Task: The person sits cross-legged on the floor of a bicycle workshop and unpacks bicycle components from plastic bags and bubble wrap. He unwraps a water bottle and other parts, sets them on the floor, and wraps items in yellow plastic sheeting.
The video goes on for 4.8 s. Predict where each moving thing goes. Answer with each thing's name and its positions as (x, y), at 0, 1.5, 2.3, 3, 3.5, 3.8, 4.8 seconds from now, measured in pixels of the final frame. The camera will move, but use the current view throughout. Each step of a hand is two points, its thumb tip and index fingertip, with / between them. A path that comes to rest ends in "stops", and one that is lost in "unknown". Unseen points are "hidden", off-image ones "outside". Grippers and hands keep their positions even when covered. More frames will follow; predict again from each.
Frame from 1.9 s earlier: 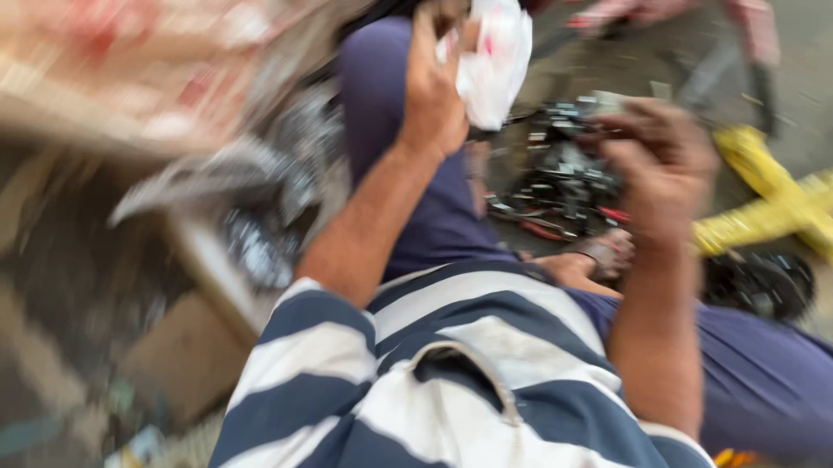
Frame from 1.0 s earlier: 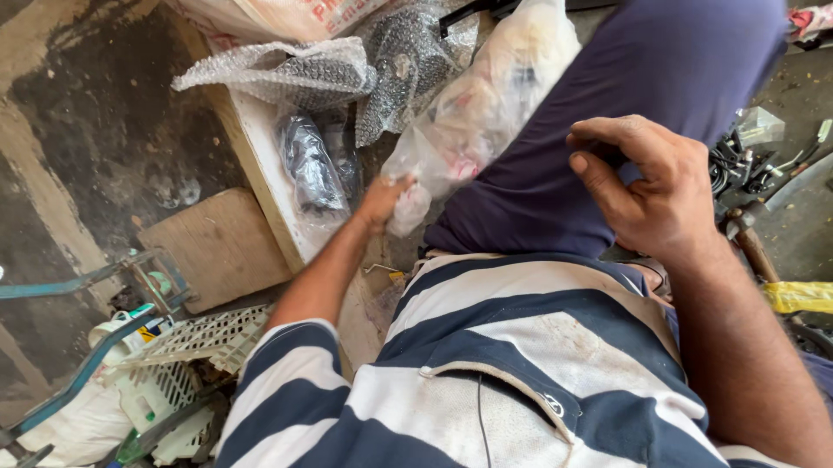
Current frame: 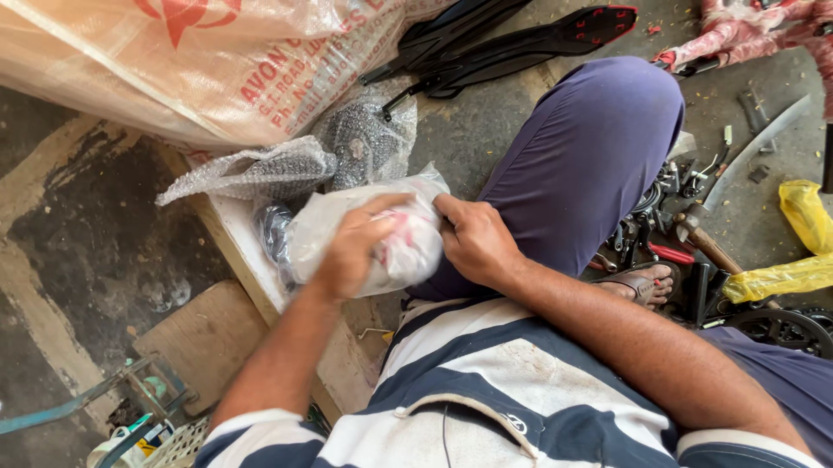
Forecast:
small white plastic bag with red print: (405, 244) (391, 211) (391, 211) (391, 211) hidden hidden hidden
large translucent bag of plastic scraps: (358, 234) (365, 206) (368, 207) (749, 95) stops
long bubble wrap sleeve: (250, 172) (230, 173) hidden (245, 176) stops
grey water bottle: (276, 234) (276, 234) (276, 234) (304, 249) (305, 281) (417, 202) (786, 186)
clear plastic bottle sleeve: (276, 237) (276, 237) (276, 237) (305, 252) (305, 285) (416, 203) (756, 192)
left hand: (396, 223)/(411, 213) (342, 121)/(339, 128) unknown
right hand: (445, 223)/(442, 216) (460, 235)/(446, 230) (455, 224)/(449, 221) (417, 274)/(404, 221) (419, 263)/(414, 172) (433, 275)/(405, 203) (831, 181)/(831, 167)

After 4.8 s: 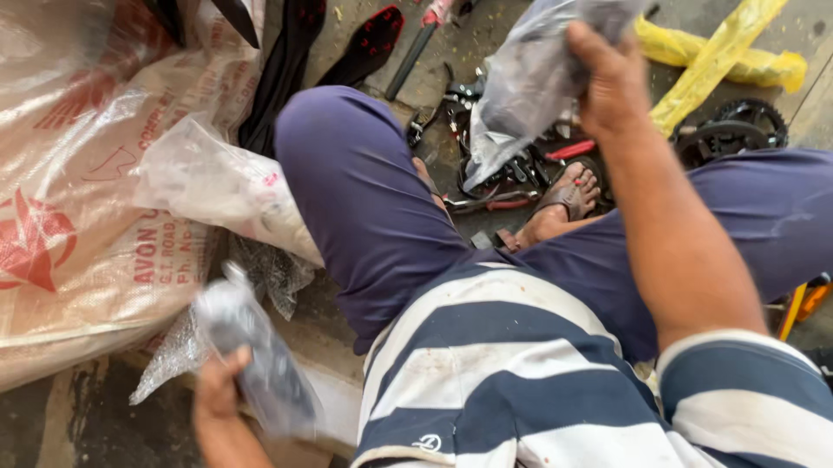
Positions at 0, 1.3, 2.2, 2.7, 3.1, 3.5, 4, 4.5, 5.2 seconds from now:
grey water bottle: (547, 65) (485, 54) (519, 89) (534, 123) (509, 125) (536, 130) (522, 127) (533, 130) (514, 128)
water bottle in clear plastic wrap: (254, 351) (520, 195) stops
clear plastic bottle sleeve: (531, 85) (446, 43) (506, 67) (515, 104) (483, 122) (516, 120) (512, 119) (521, 128) (497, 132)
left hand: (248, 359)/(244, 320) (379, 42)/(380, 17) (494, 96)/(495, 100) (482, 110)/(494, 98) (450, 74)/(446, 74) (494, 118)/(484, 77) (499, 100)/(494, 102) (507, 132)/(503, 99) (484, 104)/(475, 110)
right hand: (575, 36)/(578, 20) (498, 135)/(541, 68) (505, 119)/(511, 89) (503, 122)/(513, 110) (503, 140)/(510, 143) (532, 134)/(540, 128) (529, 144)/(509, 125) (536, 124)/(535, 117) (538, 118)/(547, 123)

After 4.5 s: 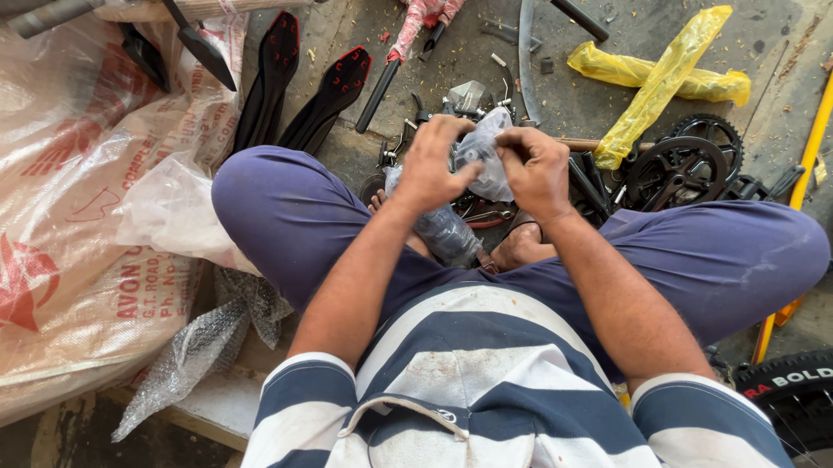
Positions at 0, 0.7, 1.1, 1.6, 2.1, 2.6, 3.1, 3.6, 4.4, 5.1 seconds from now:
grey water bottle: (484, 159) (464, 158) (444, 142) (468, 135) (474, 127) (492, 127) (606, 104) (487, 135) (433, 175) (426, 122)
clear plastic bottle sleeve: (484, 153) (465, 158) (449, 135) (471, 126) (482, 122) (451, 122) (383, 120) (437, 126) stops
black bottle cap with white spout: hidden (495, 155) (509, 149) (528, 141) (547, 133) (558, 161) (718, 141) (565, 151) (515, 186) (372, 35)
left hand: (474, 157)/(468, 129) (453, 132)/(446, 138) (466, 136)/(457, 136) (472, 140)/(467, 133) (385, 91)/(409, 93) (346, 82)/(360, 105) (329, 83)/(331, 101) (484, 162)/(459, 80) (469, 185)/(486, 149) (403, 85)/(416, 62)
right hand: (502, 148)/(500, 142) (504, 142)/(513, 147) (484, 168)/(473, 154) (487, 162)/(497, 145) (506, 165)/(529, 125) (529, 176)/(563, 128) (679, 150)/(699, 112) (522, 187)/(548, 124) (494, 211)/(504, 169) (550, 132)/(520, 144)

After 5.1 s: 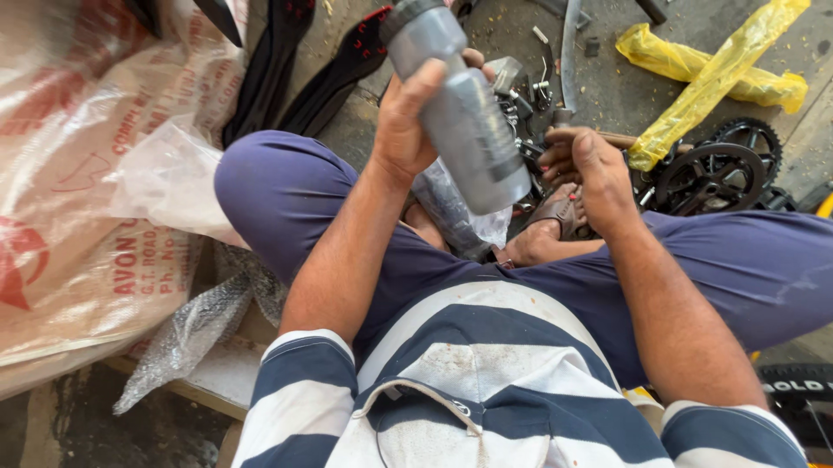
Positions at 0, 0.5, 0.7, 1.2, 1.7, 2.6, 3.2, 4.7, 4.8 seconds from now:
grey water bottle: (462, 120) (496, 133) (483, 141) (409, 152) (450, 170) (450, 163) (510, 163) (482, 166) (489, 168)
clear plastic bottle sleeve: (484, 221) (484, 221) (484, 221) (484, 221) (484, 221) (484, 221) (484, 221) (469, 141) (473, 145)
black bottle cap with white spout: (413, 16) (466, 56) (439, 82) (411, 116) (456, 152) (454, 120) (585, 124) (587, 224) (564, 243)
black bottle cage: (434, 62) (434, 62) (434, 62) (434, 62) (458, 68) (631, 104) stops
left hand: (444, 80)/(456, 49) (480, 111)/(471, 41) (454, 87)/(460, 50) (439, 122)/(417, 103) (472, 174)/(452, 131) (484, 136)/(472, 102) (501, 191)/(489, 126) (469, 196)/(484, 135) (478, 201)/(490, 138)
right hand: (587, 137)/(549, 141) (484, 200)/(531, 124) (485, 201)/(521, 131) (471, 130)/(477, 119) (462, 94)/(461, 82) (491, 158)/(511, 122) (523, 178)/(545, 127) (562, 245)/(566, 199) (550, 264)/(544, 213)

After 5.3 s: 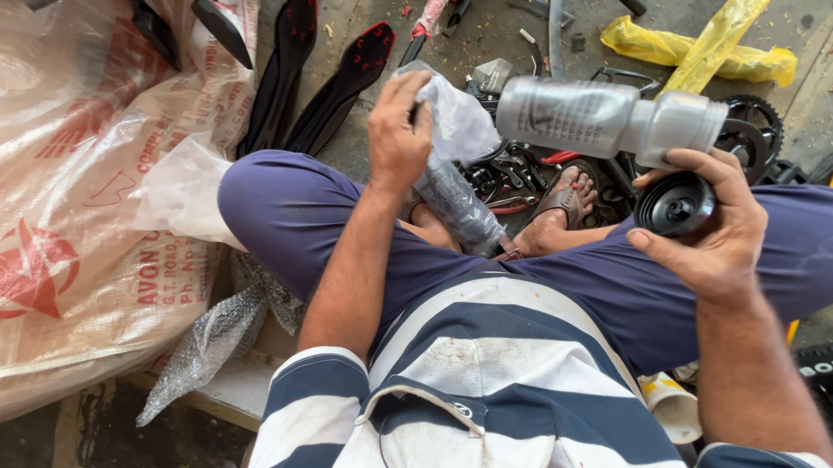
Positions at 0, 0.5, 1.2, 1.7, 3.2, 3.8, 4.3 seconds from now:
grey water bottle: (605, 121) (531, 119) (491, 139) (492, 191) (584, 127) (514, 120) (463, 167)
clear plastic bottle sleeve: (453, 117) (467, 152) (393, 211) (427, 182) (490, 94) (517, 119) (475, 154)
black bottle cap with white spout: (675, 207) (613, 202) (573, 213) (513, 222) (679, 188) (609, 203) (554, 216)
left hand: (427, 103)/(427, 74) (432, 143)/(424, 89) (327, 238)/(327, 220) (420, 182)/(423, 154) (470, 163)/(468, 100) (491, 186)/(512, 139) (467, 170)/(462, 131)
right hand: (632, 235)/(672, 160) (586, 233)/(608, 153) (541, 234)/(553, 178) (506, 237)/(464, 190) (645, 194)/(687, 170) (542, 201)/(540, 190) (530, 230)/(523, 173)

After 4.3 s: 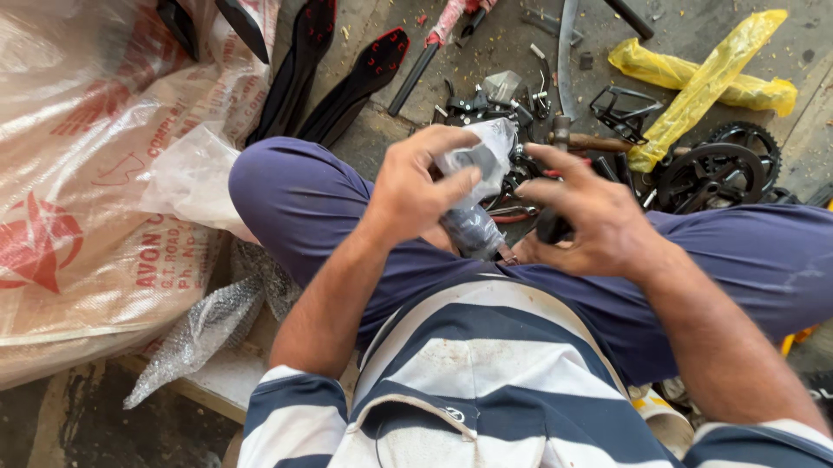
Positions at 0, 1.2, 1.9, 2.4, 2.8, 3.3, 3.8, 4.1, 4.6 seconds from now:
grey water bottle: (466, 172) (387, 286) (420, 260) (446, 265) (436, 274) (432, 279) (429, 274) (426, 268) (251, 338)
water bottle in clear plastic wrap: (471, 226) (471, 226) (471, 226) (471, 226) (471, 226) (471, 226) (471, 226) (471, 226) (448, 206)
clear plastic bottle sleeve: (479, 156) (387, 286) (432, 258) (446, 267) (436, 277) (432, 279) (429, 274) (426, 268) (251, 342)
black bottle cap with white spout: (552, 224) (482, 288) (500, 278) (518, 246) (505, 265) (492, 248) (484, 239) (480, 234) (247, 290)
left hand: (470, 174)/(468, 136) (446, 283)/(403, 197) (469, 280)/(446, 219) (489, 294)/(483, 210) (492, 298)/(481, 224) (483, 298)/(478, 225) (479, 299)/(477, 229) (482, 282)/(463, 212) (271, 319)/(221, 305)
right hand: (528, 236)/(524, 180) (477, 323)/(420, 254) (515, 314)/(463, 262) (530, 290)/(499, 207) (482, 295)/(481, 228) (468, 273)/(484, 227) (467, 297)/(479, 239) (466, 232)/(481, 214) (444, 232)/(467, 183)

